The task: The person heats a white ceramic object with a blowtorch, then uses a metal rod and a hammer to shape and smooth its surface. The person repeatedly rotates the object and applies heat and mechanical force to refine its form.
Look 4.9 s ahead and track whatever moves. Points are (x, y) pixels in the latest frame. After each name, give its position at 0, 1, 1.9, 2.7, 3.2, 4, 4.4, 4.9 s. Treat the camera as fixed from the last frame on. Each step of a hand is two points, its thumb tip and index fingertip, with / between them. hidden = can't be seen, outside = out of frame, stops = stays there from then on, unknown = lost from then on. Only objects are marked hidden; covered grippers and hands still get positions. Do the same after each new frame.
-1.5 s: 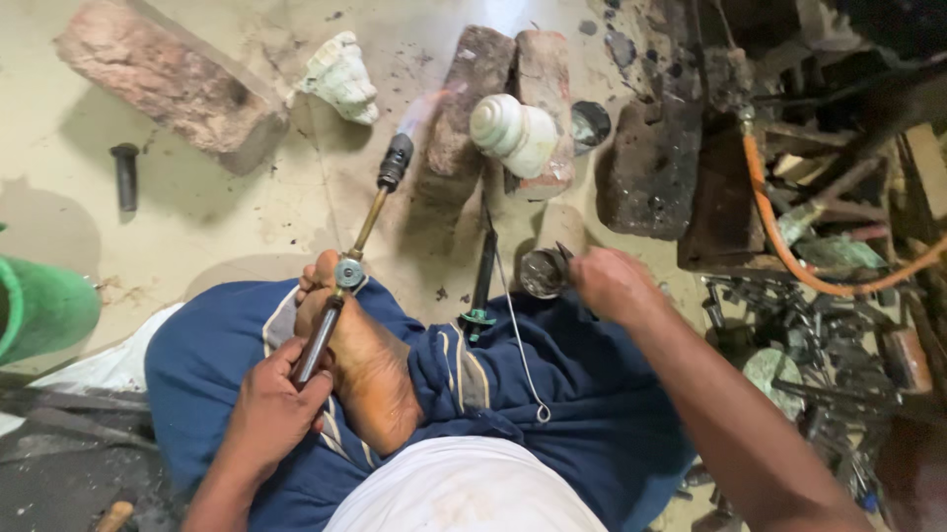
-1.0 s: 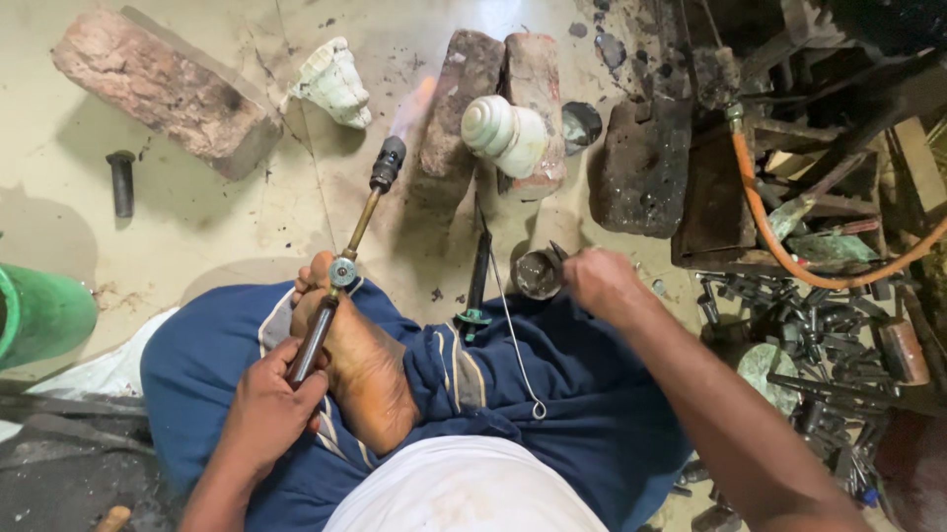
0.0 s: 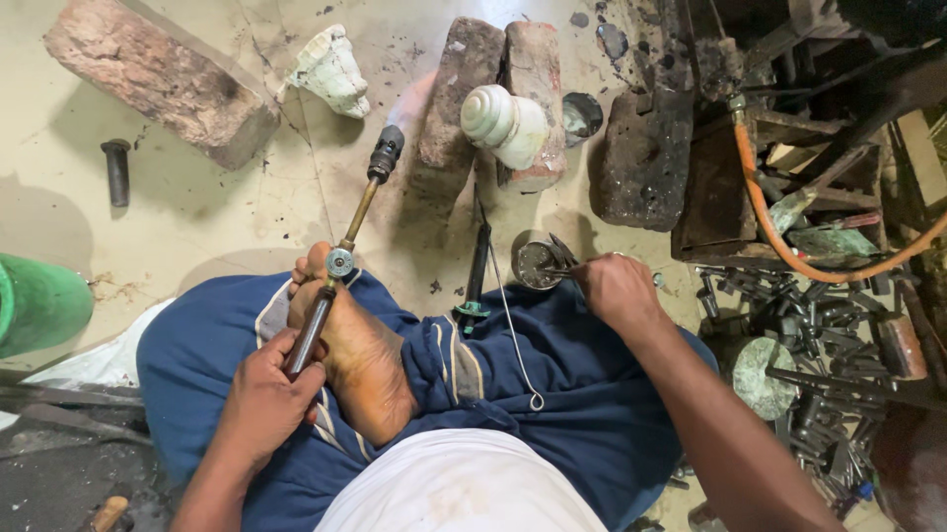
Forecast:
brass blowtorch with brown handle: (340, 260) (349, 262) (368, 258) (367, 259) (369, 257) (393, 247) (430, 225) (428, 217)
long metal tweezers: (570, 272) (601, 220) (553, 121) (553, 120) (552, 118) (428, 284) stops
left hand: (321, 369)/(324, 360) (329, 368)/(331, 357) (338, 366)/(339, 357) (337, 366)/(340, 357) (339, 367)/(339, 358) (357, 353)/(342, 272) (364, 342)/(349, 261) (354, 337)/(344, 254)
right hand: (588, 280)/(578, 281) (627, 240)/(619, 216) (579, 135)/(576, 116) (575, 133)/(574, 116) (575, 127)/(573, 108) (440, 306)/(445, 250) (401, 195)/(433, 206) (413, 205)/(419, 185)

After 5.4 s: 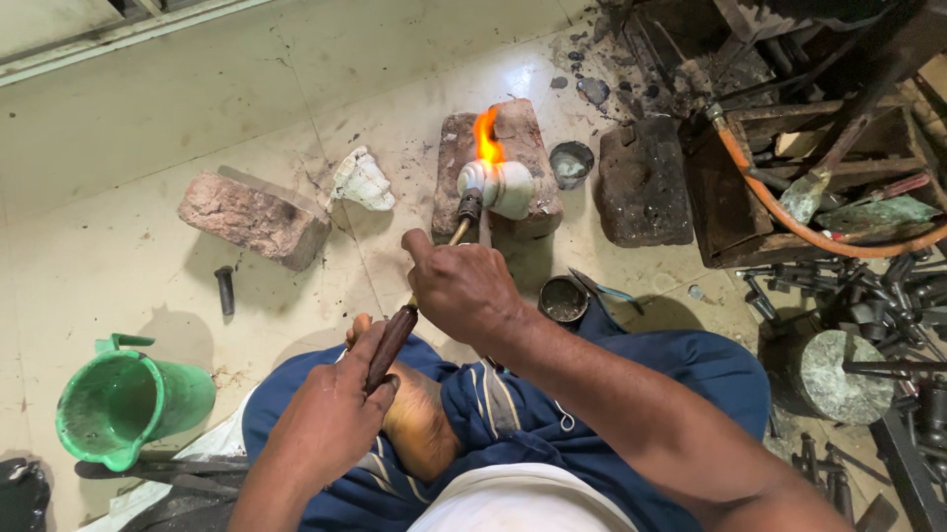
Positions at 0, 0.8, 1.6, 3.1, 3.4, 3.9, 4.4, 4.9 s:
brass blowtorch with brown handle: (436, 273) (437, 276) (432, 286) (427, 291) stops
thin metal rod with loop end: (559, 409) (559, 409) (559, 409) (593, 176) (585, 174) (587, 177) (594, 174) (604, 177)
right hand: (418, 268)/(419, 254) (413, 272)/(417, 256) (528, 345)/(536, 304) (702, 169)/(670, 157) (683, 161)/(660, 158) (687, 168)/(666, 161) (692, 165)/(673, 163) (698, 170)/(680, 166)

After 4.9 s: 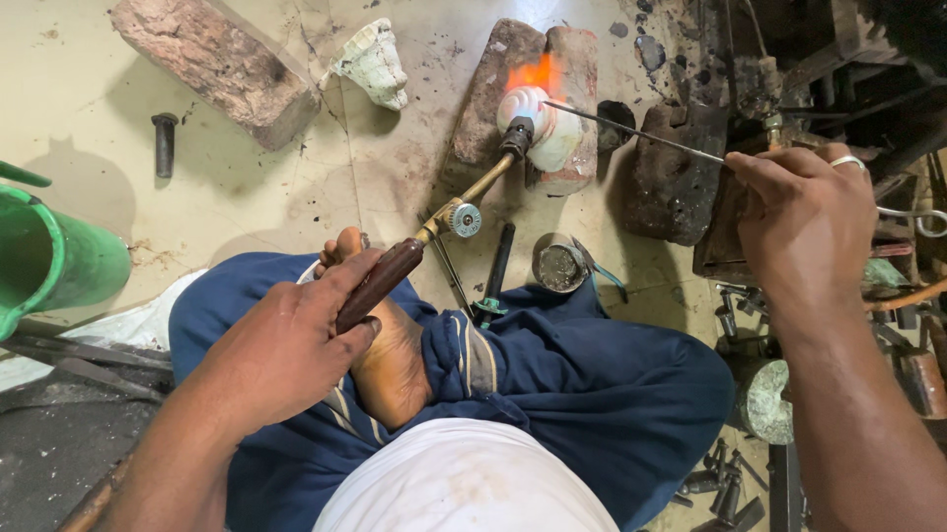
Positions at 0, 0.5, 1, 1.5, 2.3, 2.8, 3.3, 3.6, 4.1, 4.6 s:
brass blowtorch with brown handle: (441, 219) (440, 220) (444, 220) (440, 222) (436, 230) (434, 230) (464, 237) (468, 233) (469, 235) (460, 233)
thin metal rod with loop end: (731, 163) (732, 160) (729, 167) (730, 172) (728, 183) (709, 195) (708, 199) (709, 196) (699, 197) (700, 194)
left hand: (377, 330)/(373, 247) (376, 331)/(375, 246) (376, 334)/(382, 245) (373, 333)/(372, 252) (347, 354)/(350, 267) (357, 348)/(364, 255) (389, 350)/(393, 262) (398, 347)/(397, 255) (401, 346)/(407, 263) (389, 342)/(394, 263)
right hand: (760, 180)/(743, 170) (766, 184)/(745, 166) (761, 184)/(742, 176) (755, 189)/(740, 181) (750, 204)/(732, 189) (728, 214)/(708, 202) (732, 216)/(711, 205) (730, 213)/(710, 204) (718, 214)/(701, 203) (717, 210)/(701, 199)

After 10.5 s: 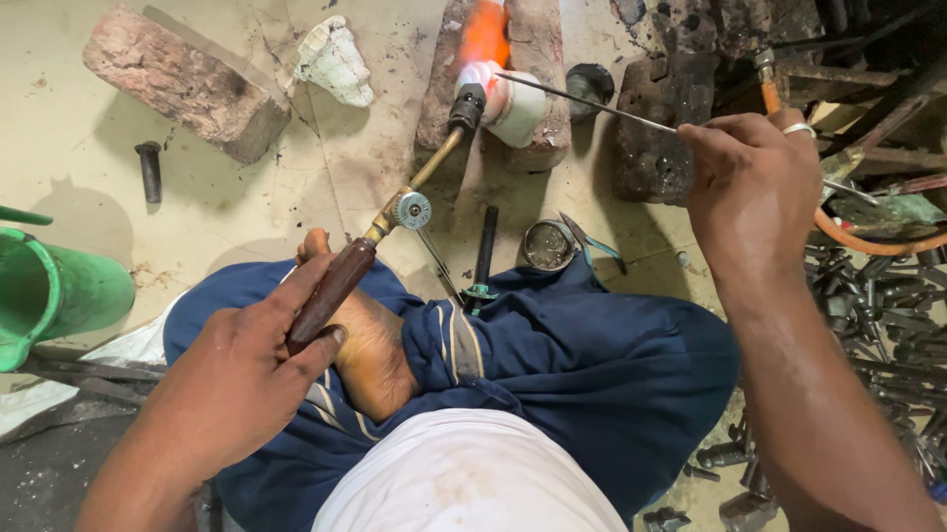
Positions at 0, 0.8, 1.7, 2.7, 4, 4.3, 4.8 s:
brass blowtorch with brown handle: (394, 213) (408, 221) (398, 227) (364, 205) (411, 276) (304, 202) (189, 129)
thin metal rod with loop end: (684, 132) (683, 126) (687, 140) (686, 166) (505, 290) stops
left hand: (334, 340)/(320, 257) (342, 344)/(341, 264) (335, 350)/(336, 264) (325, 339)/(312, 243) (400, 399)/(389, 298) (319, 304)/(291, 246) (233, 216)/(214, 182)
right hand: (711, 150)/(685, 141) (707, 142)/(688, 137) (707, 150)/(691, 149) (705, 178)/(699, 173) (438, 294)/(429, 269) (381, 284)/(396, 205) (535, 324)/(547, 290)

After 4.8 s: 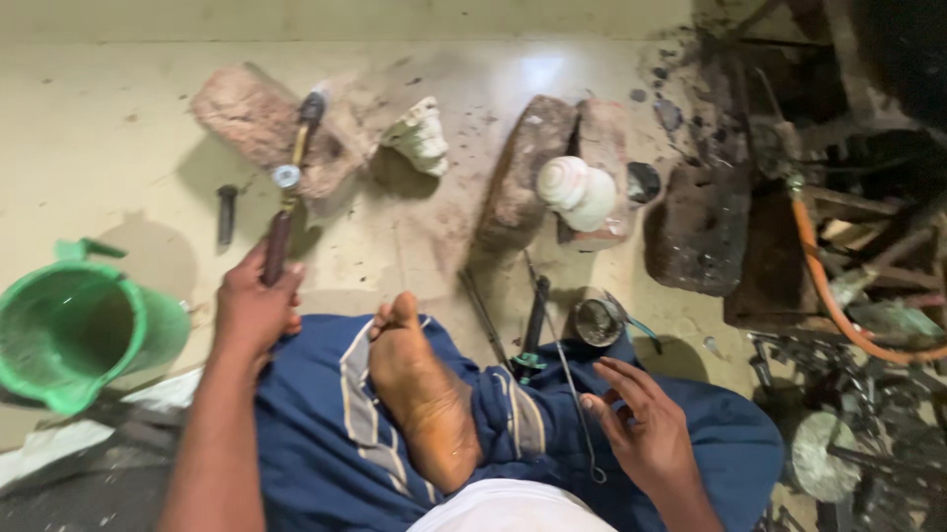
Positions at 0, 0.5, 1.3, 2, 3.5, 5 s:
brass blowtorch with brown handle: (290, 185) (270, 191) stops
teal-handled pliers: (633, 322) (633, 322) (631, 324) (651, 260) (623, 222) (140, 312)
left hand: (304, 266)/(288, 230) (268, 255)/(246, 236) (292, 343)/(215, 303) (298, 339)/(229, 293) (305, 333)/(240, 284) (360, 313)/(351, 310)
right hand: (587, 399)/(599, 366) (629, 374)/(642, 351) (625, 337)/(632, 318) (647, 261)/(642, 280) (634, 229)/(632, 248) (136, 293)/(176, 300)

